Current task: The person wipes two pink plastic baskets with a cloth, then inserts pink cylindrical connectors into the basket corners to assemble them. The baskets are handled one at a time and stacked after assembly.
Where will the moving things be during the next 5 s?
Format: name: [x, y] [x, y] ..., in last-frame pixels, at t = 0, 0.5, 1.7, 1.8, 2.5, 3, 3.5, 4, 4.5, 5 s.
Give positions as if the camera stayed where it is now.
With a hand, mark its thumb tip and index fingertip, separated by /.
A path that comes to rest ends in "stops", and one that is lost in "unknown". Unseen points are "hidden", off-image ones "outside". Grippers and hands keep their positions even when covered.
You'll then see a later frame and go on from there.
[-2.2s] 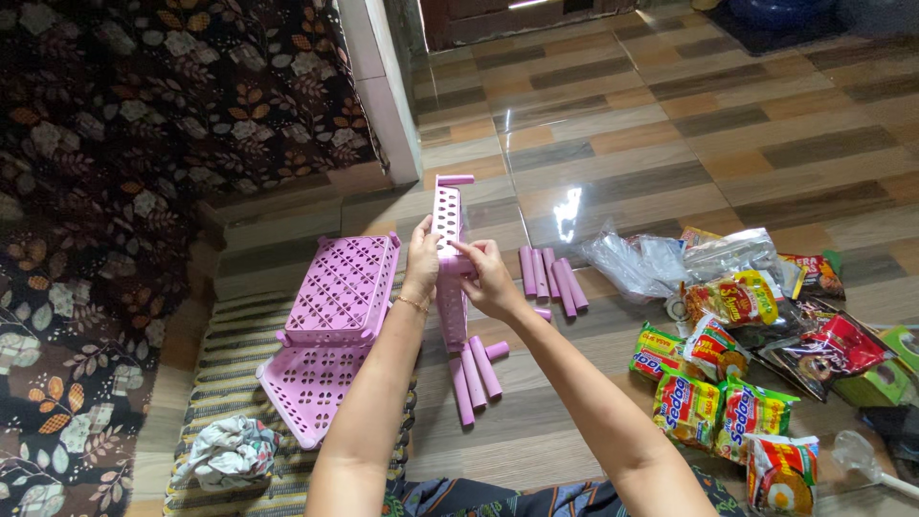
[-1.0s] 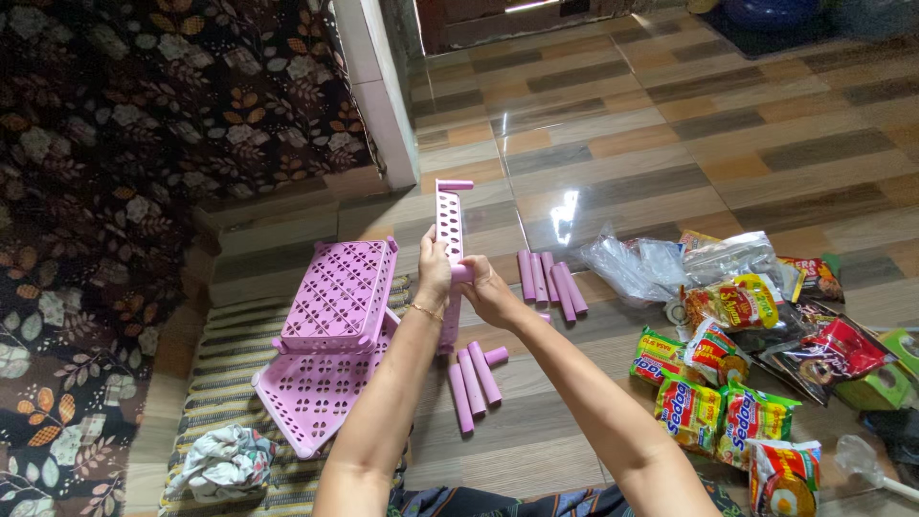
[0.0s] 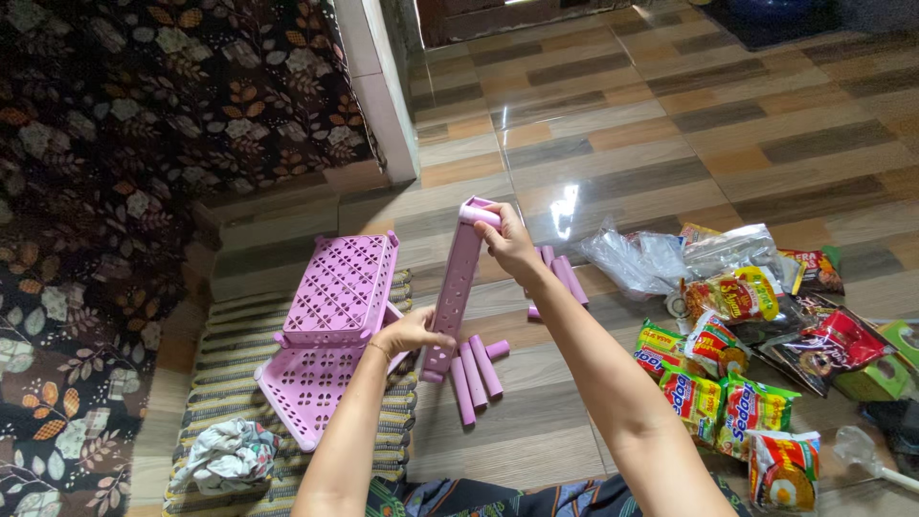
pink perforated plastic basket: [454, 290] [455, 283] [460, 268] [460, 268] [457, 266] [455, 263] [459, 266] [458, 264] [452, 260] [467, 251]
short pink cylindrical connector: [485, 217] [484, 203] [494, 196] [495, 196] [471, 186] [461, 182] [464, 187] [460, 188] [440, 186] [450, 191]
short pink cylindrical connector: [497, 349] [497, 349] [490, 352] [493, 345] [473, 283] [469, 277] [462, 276] [465, 279] [465, 260] [478, 209]
left hand: [451, 345]/[457, 320] [452, 322]/[456, 303] [455, 281]/[447, 274] [452, 281]/[446, 277] [446, 256]/[451, 266] [441, 249]/[450, 255] [446, 247]/[454, 252] [447, 250]/[454, 252] [441, 236]/[451, 241] [444, 231]/[474, 255]
right hand: [477, 225]/[480, 214] [489, 242]/[513, 207] [495, 362]/[494, 349] [493, 358]/[496, 342] [472, 296]/[468, 273] [467, 291]/[460, 268] [458, 293]/[453, 267] [460, 295]/[456, 269] [455, 330]/[487, 267] [467, 304]/[485, 255]

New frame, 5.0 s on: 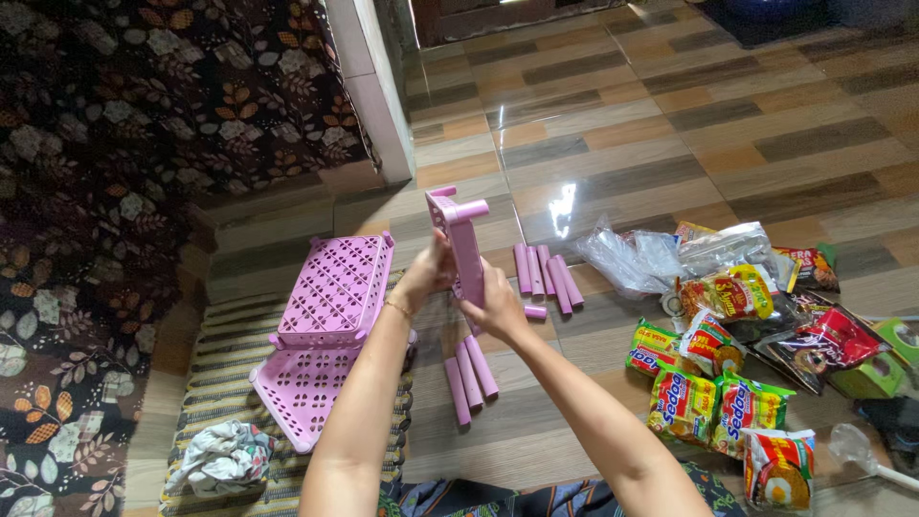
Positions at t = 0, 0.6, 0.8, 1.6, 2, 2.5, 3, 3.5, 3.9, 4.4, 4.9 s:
pink perforated plastic basket: [461, 251] [450, 239] stops
short pink cylindrical connector: [444, 191] [467, 225] [469, 231] [467, 242] [468, 242] [465, 242] hidden hidden hidden hidden [466, 241]
short pink cylindrical connector: [471, 210] [458, 172] [459, 168] [456, 163] [458, 164] [455, 165] [457, 162] [457, 163] [456, 164] [462, 163] [452, 161]
short pink cylindrical connector: [534, 312] hidden hidden [521, 321] [492, 259] [475, 257] [468, 257] [464, 257] [464, 258] [467, 255] [458, 253]
left hand: [438, 232]/[469, 255] [459, 277]/[453, 246] [453, 260]/[448, 239] [441, 231]/[437, 225] [442, 230]/[443, 224] [442, 228]/[443, 222] [442, 232]/[443, 226] [442, 231]/[443, 226] [443, 230]/[445, 223] [446, 226]/[447, 219] [439, 215]/[427, 226]
right hand: [462, 305]/[480, 255] [486, 255]/[485, 247] [506, 281]/[513, 268] [521, 324]/[524, 311] [490, 272]/[489, 253] [470, 269]/[466, 249] [462, 269]/[462, 236] [473, 278]/[456, 233] [474, 278]/[455, 235] [475, 279]/[459, 232] [481, 271]/[478, 230]

